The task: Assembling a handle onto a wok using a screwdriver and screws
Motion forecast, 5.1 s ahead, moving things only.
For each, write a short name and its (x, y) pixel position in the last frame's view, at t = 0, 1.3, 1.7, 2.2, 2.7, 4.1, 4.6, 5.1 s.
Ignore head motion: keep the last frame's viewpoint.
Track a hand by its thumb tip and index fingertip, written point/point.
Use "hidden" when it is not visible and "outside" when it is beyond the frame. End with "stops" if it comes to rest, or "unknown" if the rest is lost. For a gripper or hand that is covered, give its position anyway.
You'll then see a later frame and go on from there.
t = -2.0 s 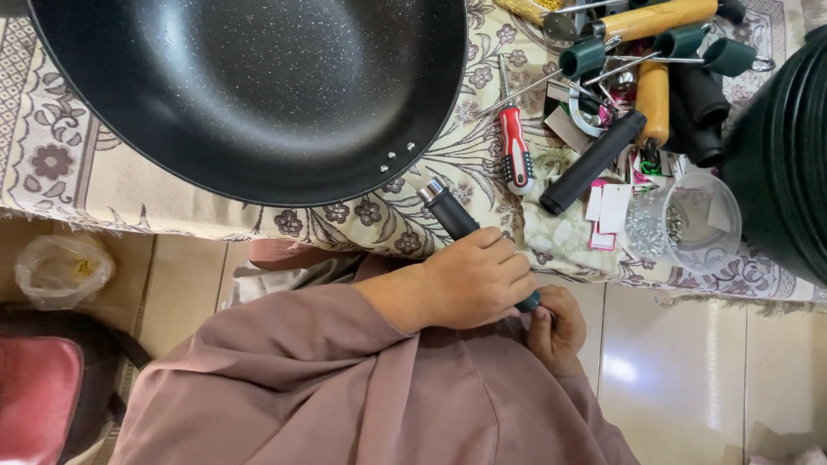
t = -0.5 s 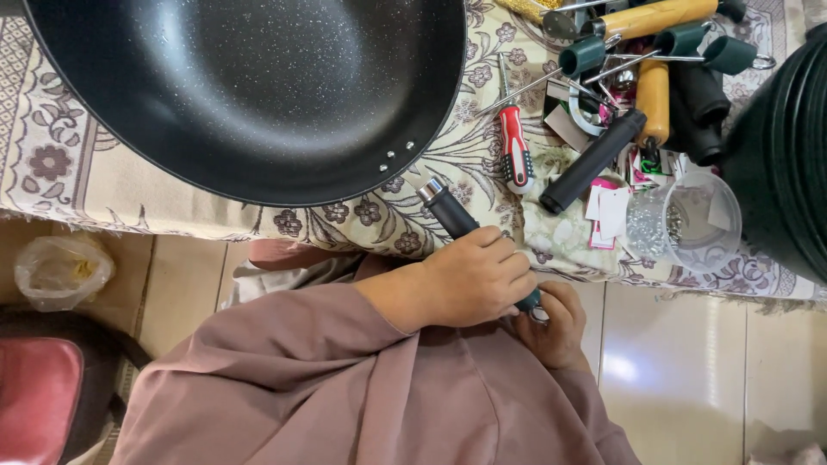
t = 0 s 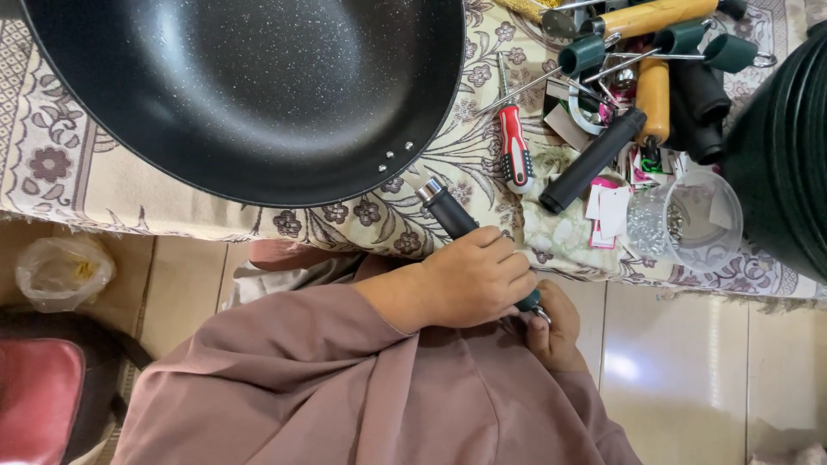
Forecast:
right hand: (541, 325)/(521, 299) (523, 312)/(518, 293) (522, 312)/(514, 295) (533, 315)/(519, 294) (526, 325)/(544, 305) (514, 314)/(528, 293) (555, 343)/(567, 293) (519, 321)/(540, 297)

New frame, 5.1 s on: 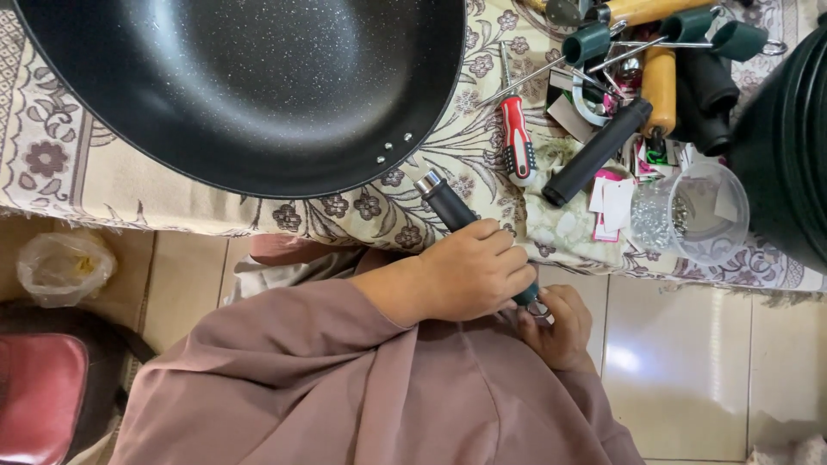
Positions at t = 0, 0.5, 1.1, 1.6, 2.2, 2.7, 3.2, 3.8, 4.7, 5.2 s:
right hand: (520, 314)/(542, 290) (538, 317)/(529, 296) (541, 314)/(530, 302) (544, 306)/(534, 294) (554, 305)/(523, 297) (548, 315)/(523, 300) (515, 317)/(540, 291) (518, 334)/(552, 290) (529, 311)/(535, 293) (517, 311)/(530, 292)

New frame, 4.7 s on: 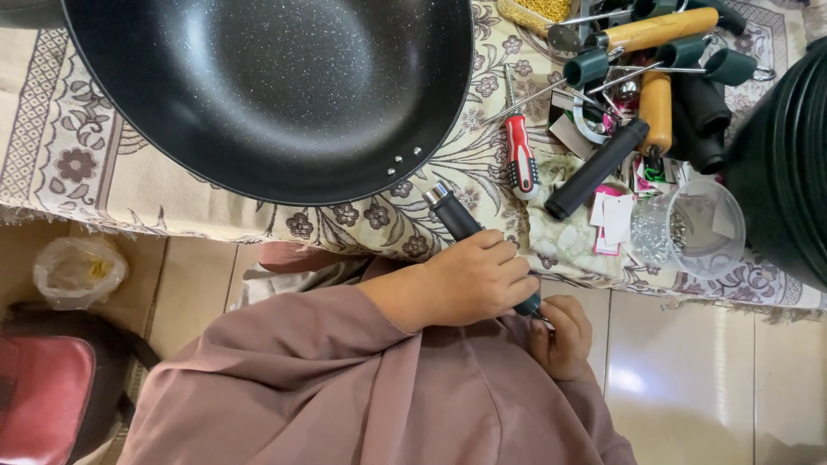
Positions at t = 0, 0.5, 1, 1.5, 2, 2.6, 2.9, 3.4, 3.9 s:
right hand: (533, 322)/(539, 304) (522, 321)/(535, 303) (519, 346)/(555, 302) (537, 318)/(514, 308) (539, 325)/(534, 289) (537, 322)/(528, 300) (532, 320)/(524, 305) (540, 320)/(525, 312) (535, 346)/(559, 294)

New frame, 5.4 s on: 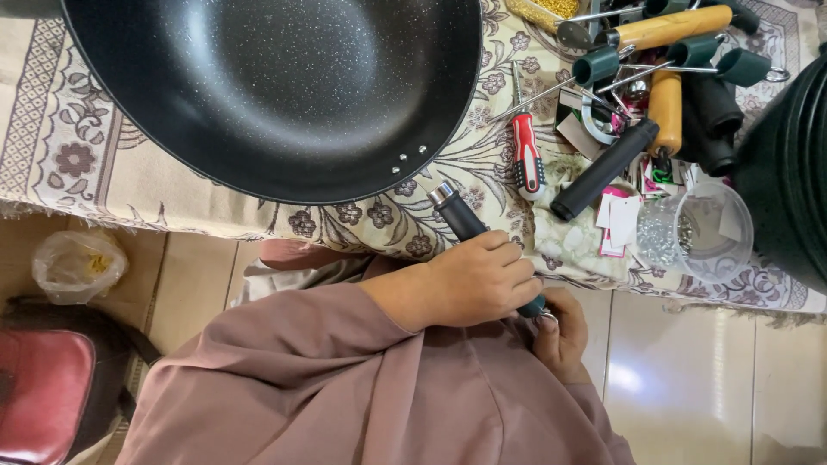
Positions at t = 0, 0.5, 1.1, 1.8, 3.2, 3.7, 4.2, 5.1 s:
right hand: (556, 320)/(541, 292) (543, 319)/(529, 305) (534, 328)/(534, 302) (527, 319)/(523, 307) (533, 329)/(536, 303) (539, 340)/(554, 296) (536, 321)/(527, 312) (514, 325)/(535, 303)

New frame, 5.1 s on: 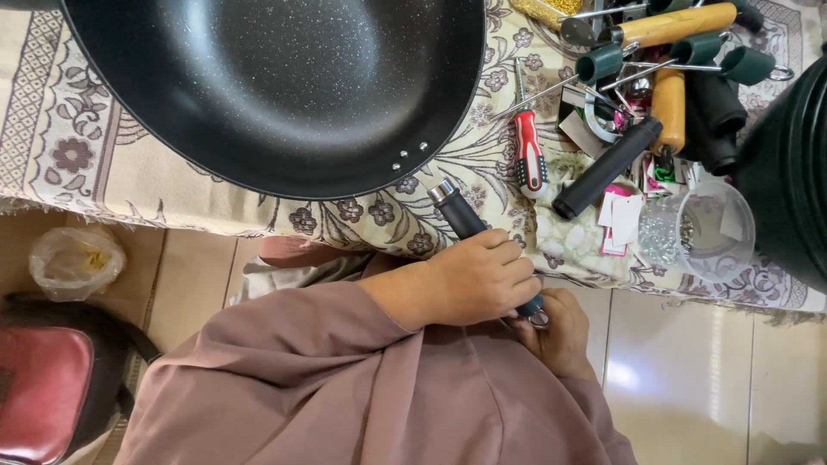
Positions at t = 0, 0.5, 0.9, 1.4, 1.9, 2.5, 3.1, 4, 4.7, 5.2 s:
left hand: (516, 312)/(527, 280) (521, 304)/(523, 279) (525, 298)/(519, 277) (514, 301)/(515, 275) (512, 300)/(509, 277) (511, 305)/(512, 274) stops
right hand: (515, 323)/(536, 301) (526, 328)/(530, 301) (518, 322)/(526, 297) (509, 316)/(521, 289) (526, 316)/(513, 306) (521, 330)/(549, 282) (550, 309)/(523, 299) (519, 319)/(527, 289) (542, 304)/(523, 289) (538, 303)/(519, 290)

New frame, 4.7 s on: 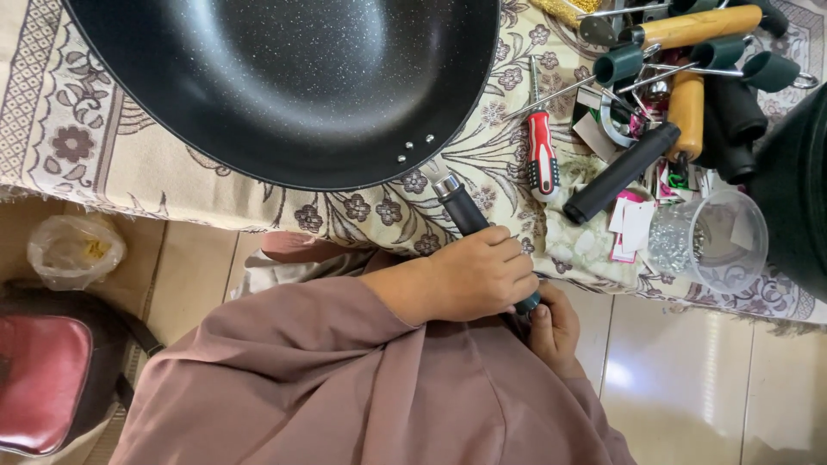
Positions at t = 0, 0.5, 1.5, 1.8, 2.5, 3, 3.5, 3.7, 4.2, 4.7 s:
right hand: (547, 307)/(529, 291) (543, 306)/(524, 293) (530, 314)/(535, 304) (557, 315)/(528, 301) (544, 329)/(546, 284) (512, 320)/(528, 294) (546, 316)/(519, 291) (512, 318)/(532, 290) (546, 309)/(521, 293) (515, 317)/(534, 298)

